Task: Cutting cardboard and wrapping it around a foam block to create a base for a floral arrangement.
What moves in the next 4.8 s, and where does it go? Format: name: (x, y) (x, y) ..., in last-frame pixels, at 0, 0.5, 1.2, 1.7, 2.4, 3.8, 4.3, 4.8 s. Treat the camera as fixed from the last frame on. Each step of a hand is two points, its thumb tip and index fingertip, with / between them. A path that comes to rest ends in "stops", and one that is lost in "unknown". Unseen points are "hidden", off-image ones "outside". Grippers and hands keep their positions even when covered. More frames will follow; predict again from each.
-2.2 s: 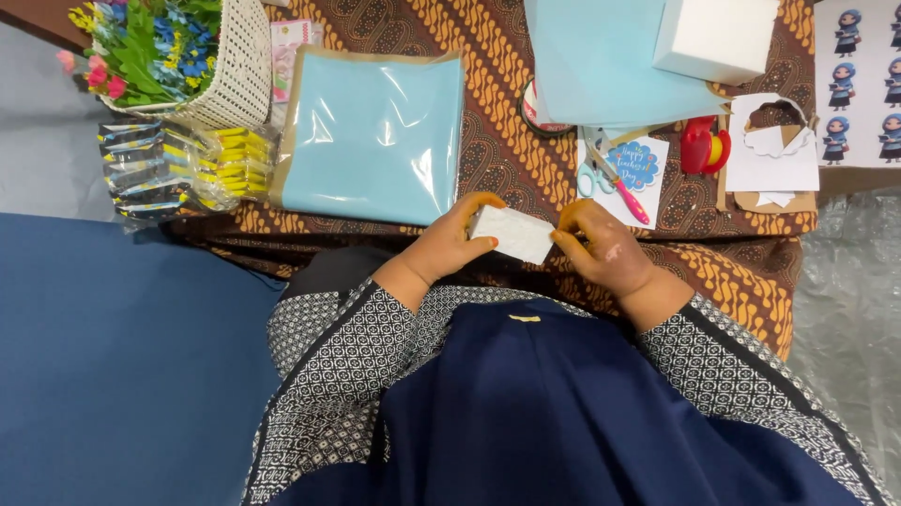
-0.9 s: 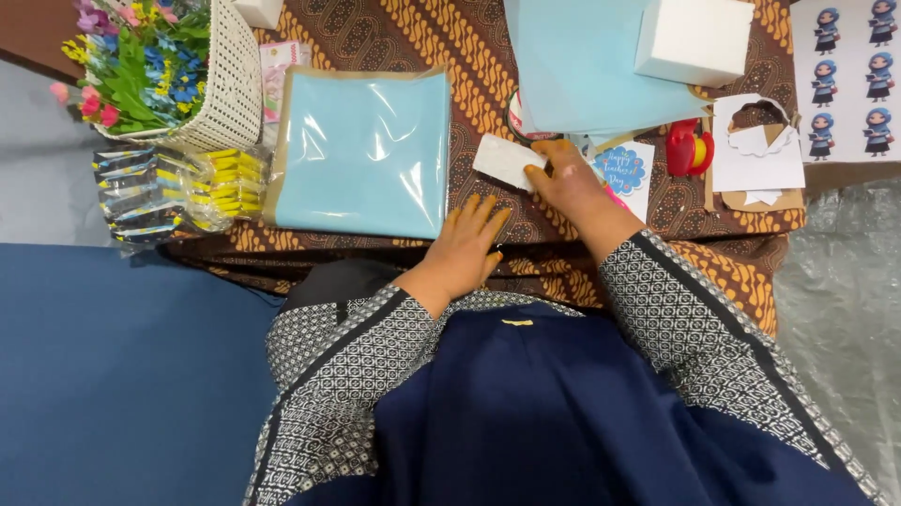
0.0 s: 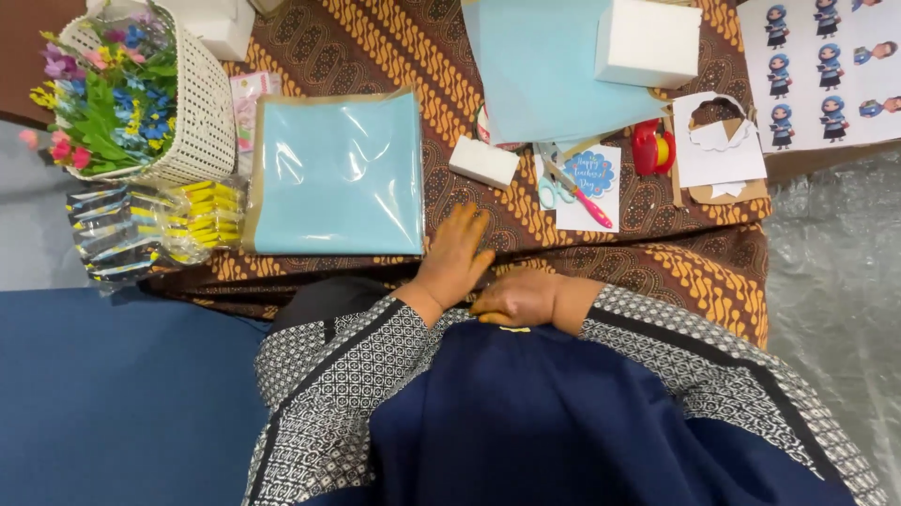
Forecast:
small brown cardboard piece: (729, 193) (729, 193) (712, 189) (704, 183) (721, 170) (508, 279) (458, 260) (488, 285)
tiny torn cardboard scrap: hidden hidden hidden hidden hidden (565, 210) (743, 194) (678, 215)
left hand: (489, 253)/(485, 213) (482, 258)/(487, 254) (492, 276)/(498, 270) (492, 279)/(499, 271) (492, 278)/(499, 273) (498, 280)/(500, 263) (437, 260)/(448, 256) (480, 284)/(476, 268)
right hand: (483, 319)/(477, 311) (783, 175)/(785, 165) (731, 194)/(757, 190) (721, 187)/(734, 188) (731, 187)/(754, 157) (548, 222)/(548, 219) (735, 193)/(722, 191) (520, 270)/(524, 238)

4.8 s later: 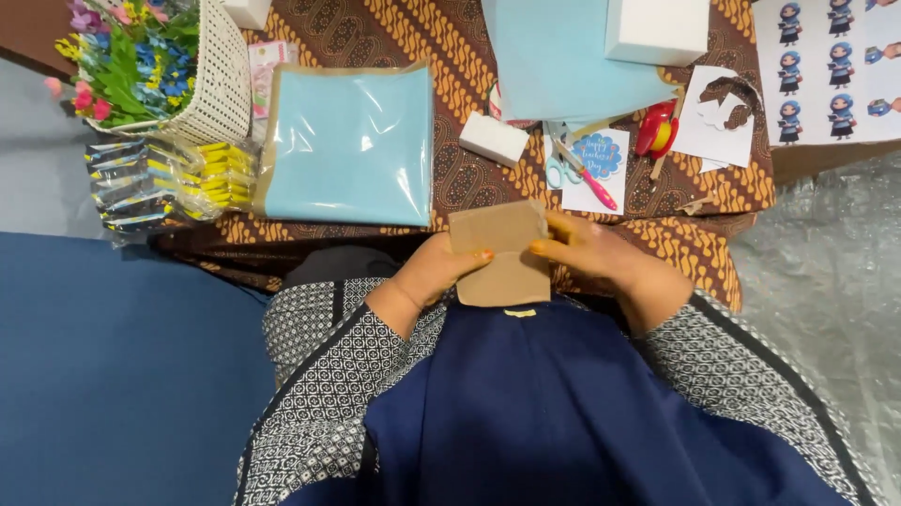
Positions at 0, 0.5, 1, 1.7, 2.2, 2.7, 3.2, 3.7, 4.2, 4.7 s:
small white foam block: (493, 139) (493, 139) (493, 139) (489, 146) (447, 227) (447, 229) (439, 192) (445, 182) (451, 189) (457, 205)
small brown cardboard piece: (500, 253) (497, 265) (443, 188) (420, 198) (447, 223) (444, 225) (426, 207) (424, 204) (430, 211) (428, 215)
left hand: (491, 257)/(488, 243) (482, 255)/(481, 247) (416, 209)/(414, 198) (390, 201)/(382, 192) (398, 198)/(418, 193) (409, 211)/(416, 191) (384, 208)/(395, 188) (409, 224)/(414, 201) (411, 215)/(411, 195) (389, 214)/(403, 177)
right hand: (531, 244)/(538, 217) (509, 258)/(514, 260) (511, 181)/(505, 165) (503, 169)/(515, 149) (477, 235)/(448, 224) (477, 246)/(447, 230) (458, 228)/(457, 183) (455, 220)/(465, 176) (469, 209)/(475, 173) (457, 231)/(472, 187)

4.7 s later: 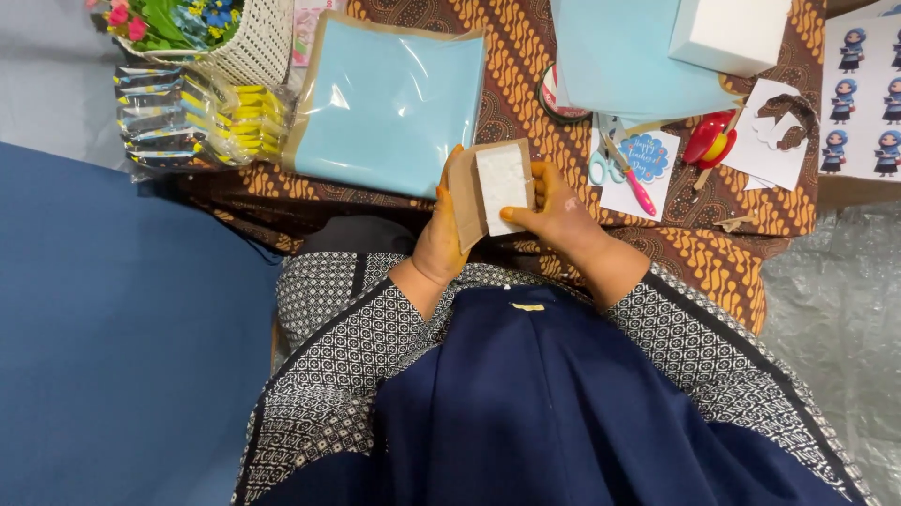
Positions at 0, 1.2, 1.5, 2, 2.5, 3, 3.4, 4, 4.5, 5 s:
small white foam block: (504, 188) (509, 191) (509, 188) (506, 191) (513, 205) (523, 181) (479, 190) (488, 194) (500, 182) (506, 169)
small brown cardboard piece: (473, 194) (490, 200) (493, 204) (488, 202) (505, 223) (507, 197) (493, 182) (493, 179) (488, 195) (490, 190)
left hand: (439, 186)/(455, 150) (490, 202)/(484, 161) (498, 204)/(482, 175) (506, 212)/(484, 173) (498, 204)/(490, 187) (497, 202)/(476, 169) (506, 207)/(473, 169) (488, 185)/(477, 165) (475, 174)/(473, 182) (492, 187)/(483, 170)
right hand: (499, 215)/(519, 172) (505, 222)/(519, 172) (509, 229)/(515, 181) (506, 232)/(514, 174) (515, 244)/(515, 193) (519, 225)/(537, 164) (499, 217)/(505, 181) (509, 224)/(519, 175) (502, 220)/(520, 184) (514, 208)/(513, 179)

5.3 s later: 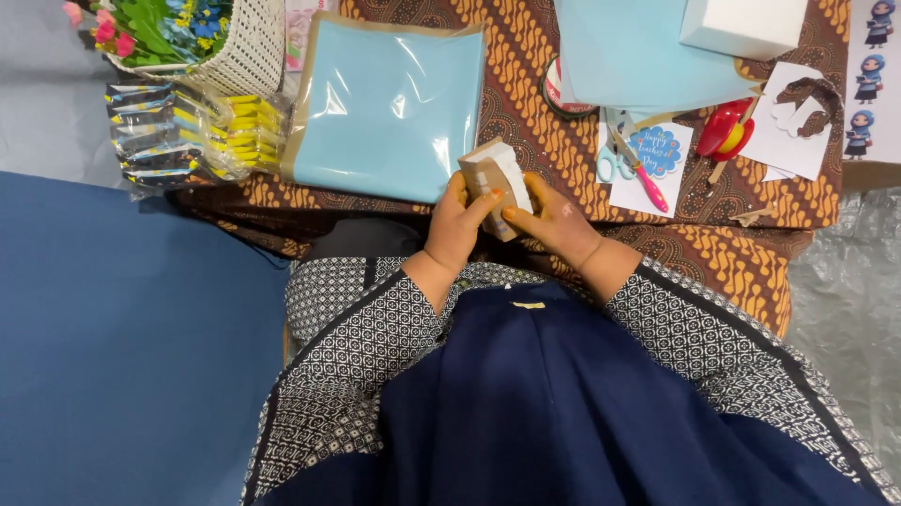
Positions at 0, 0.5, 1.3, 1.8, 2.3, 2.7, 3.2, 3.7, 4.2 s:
small white foam block: (510, 174) (501, 187) (520, 167) (507, 182) (512, 180) (555, 158) (557, 145) (566, 123) (566, 123)
small brown cardboard piece: (489, 190) (488, 211) (501, 191) (494, 191) (493, 183) (484, 156) (490, 168) (809, 85) (659, 151)
left hand: (503, 194)/(488, 175) (487, 179)/(479, 186) (450, 172)/(465, 151) (493, 177)/(463, 143) (485, 175)/(476, 155) (462, 167)/(456, 146) (459, 162)/(440, 149) (524, 196)/(525, 161) (605, 149)/(620, 142)
right hand: (501, 216)/(513, 181) (505, 228)/(510, 193) (518, 196)/(516, 177) (511, 205)/(530, 174) (512, 203)/(533, 165) (538, 179)/(568, 154) (563, 160)/(577, 125) (813, 119)/(829, 101) (673, 175)/(675, 158)

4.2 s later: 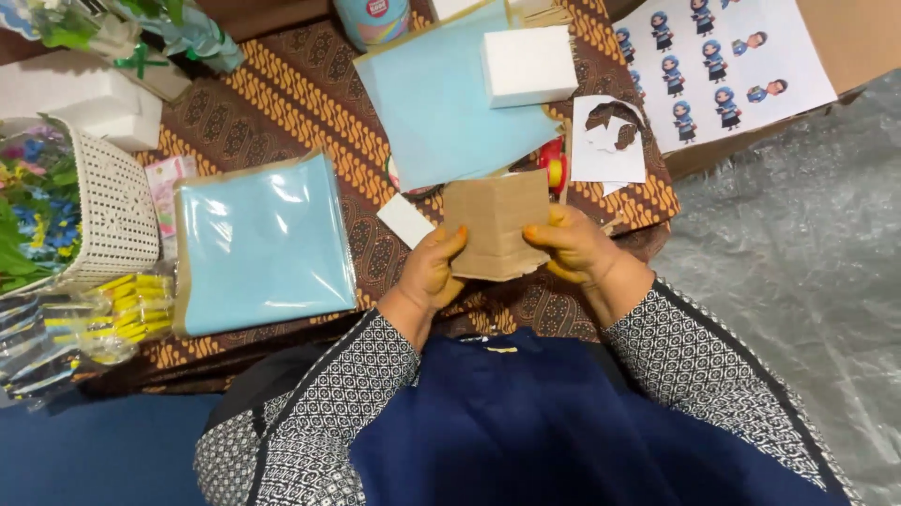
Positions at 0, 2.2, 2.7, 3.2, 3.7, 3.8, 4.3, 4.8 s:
small brown cardboard piece: (496, 225) (594, 158) stops
large flattened AQUA cardboard box: (856, 39) hidden (488, 296) (499, 267) (227, 398) (224, 404) (235, 433) (294, 376)
left hand: (459, 232)/(471, 220) (476, 297)/(485, 282) (372, 260)/(356, 247) (250, 358)/(260, 322) outside/(71, 505) outside outside (171, 484)/(168, 463)

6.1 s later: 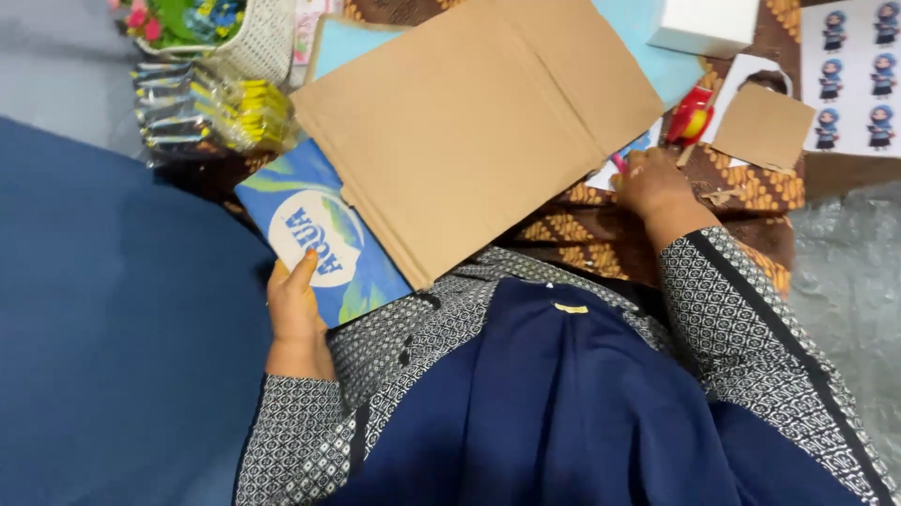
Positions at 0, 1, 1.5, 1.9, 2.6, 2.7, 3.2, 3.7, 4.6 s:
large flattened AQUA cardboard box: (450, 148) (363, 97) (333, 97) (353, 188) (385, 189) (388, 176) (393, 169) (403, 172) (401, 166)
left hand: (311, 253)/(301, 245) (199, 158)/(140, 101) (183, 277)/(154, 272) (252, 333)/(249, 312) (280, 308)/(263, 292) (279, 306)/(268, 292) (306, 308)/(289, 294) (300, 313)/(299, 288) (250, 289)/(263, 281)
right hand: (617, 176)/(634, 161) (601, 150)/(580, 112) unknown

